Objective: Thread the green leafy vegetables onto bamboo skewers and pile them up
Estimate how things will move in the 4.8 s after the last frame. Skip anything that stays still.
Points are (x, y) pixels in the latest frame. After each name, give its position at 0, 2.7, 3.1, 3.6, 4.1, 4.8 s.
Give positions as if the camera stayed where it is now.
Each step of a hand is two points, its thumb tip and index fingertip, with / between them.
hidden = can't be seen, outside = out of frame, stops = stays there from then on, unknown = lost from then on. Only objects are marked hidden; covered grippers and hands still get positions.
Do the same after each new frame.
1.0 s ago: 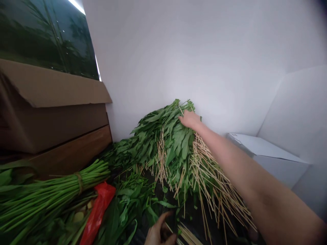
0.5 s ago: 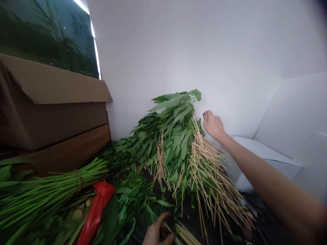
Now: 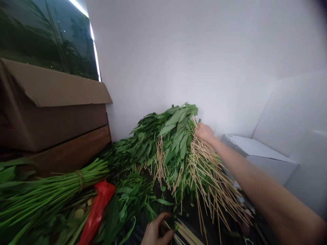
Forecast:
bunch of skewered greens: (181, 124) (181, 128) (186, 120) (188, 130) (186, 128) (191, 116)
left hand: (173, 232)/(172, 218) (172, 234)/(174, 226) (172, 234)/(174, 227) (175, 235)/(175, 228) (174, 235)/(174, 228) (175, 234)/(173, 219)
right hand: (193, 128)/(196, 127) (189, 125)/(191, 123) (195, 113)/(196, 113) (197, 131)/(198, 131) (194, 129)/(196, 128) (204, 110)/(205, 113)

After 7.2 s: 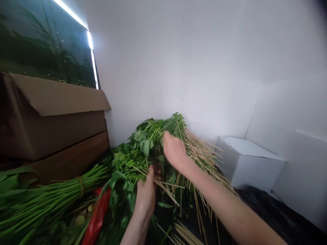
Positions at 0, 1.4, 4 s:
smaller bunch of skewered greens: (174, 128) (172, 133) (167, 149)
left hand: (153, 166)/(156, 167) (153, 176)/(152, 180) (160, 177)/(162, 176)
right hand: (168, 140)/(165, 139) (171, 133)/(179, 127) (175, 156)/(171, 156)

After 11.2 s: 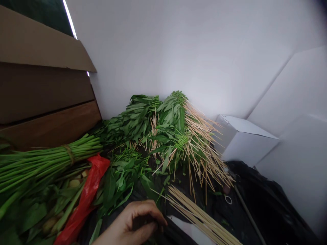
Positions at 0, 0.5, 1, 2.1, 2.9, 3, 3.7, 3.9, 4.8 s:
bamboo skewer with a green leaf: (166, 198) (164, 199) (163, 183) (160, 181) (165, 180) (166, 180) (168, 175) (168, 177) (163, 182)
single green leafy stem: hidden hidden hidden hidden (125, 173) (125, 172) (147, 177) (147, 178) (147, 181)
left hand: (159, 225)/(164, 234) (157, 200)/(156, 198) (160, 183)/(159, 184) (162, 181)/(161, 181) (120, 174)/(121, 175) (122, 169)/(124, 169) (145, 166)/(142, 165) (144, 165)/(141, 163) (148, 166)/(148, 165)

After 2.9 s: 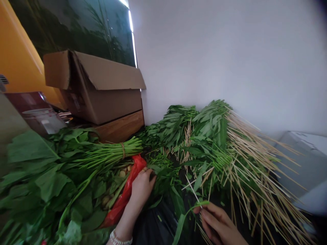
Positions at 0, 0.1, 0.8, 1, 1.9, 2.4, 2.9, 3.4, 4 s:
single green leafy stem: (157, 176) (158, 174) (177, 187) (177, 188) (177, 192) (177, 191) (168, 195) (169, 194) (174, 198)
left hand: (154, 175)/(154, 176) (156, 171)/(157, 171) (177, 176)/(174, 173) (175, 174)/(173, 171) (179, 176)/(179, 175) (182, 181)/(180, 178) (177, 175)/(175, 172) (178, 177)/(175, 171) (181, 180)/(178, 171)

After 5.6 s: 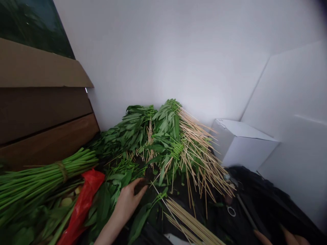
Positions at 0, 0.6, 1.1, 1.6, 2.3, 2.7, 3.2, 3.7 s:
black smartphone: hidden hidden hidden (204, 221) (197, 219) (195, 216) (192, 215) (194, 212)
left hand: (147, 185)/(147, 180) (166, 201)/(170, 196) unknown

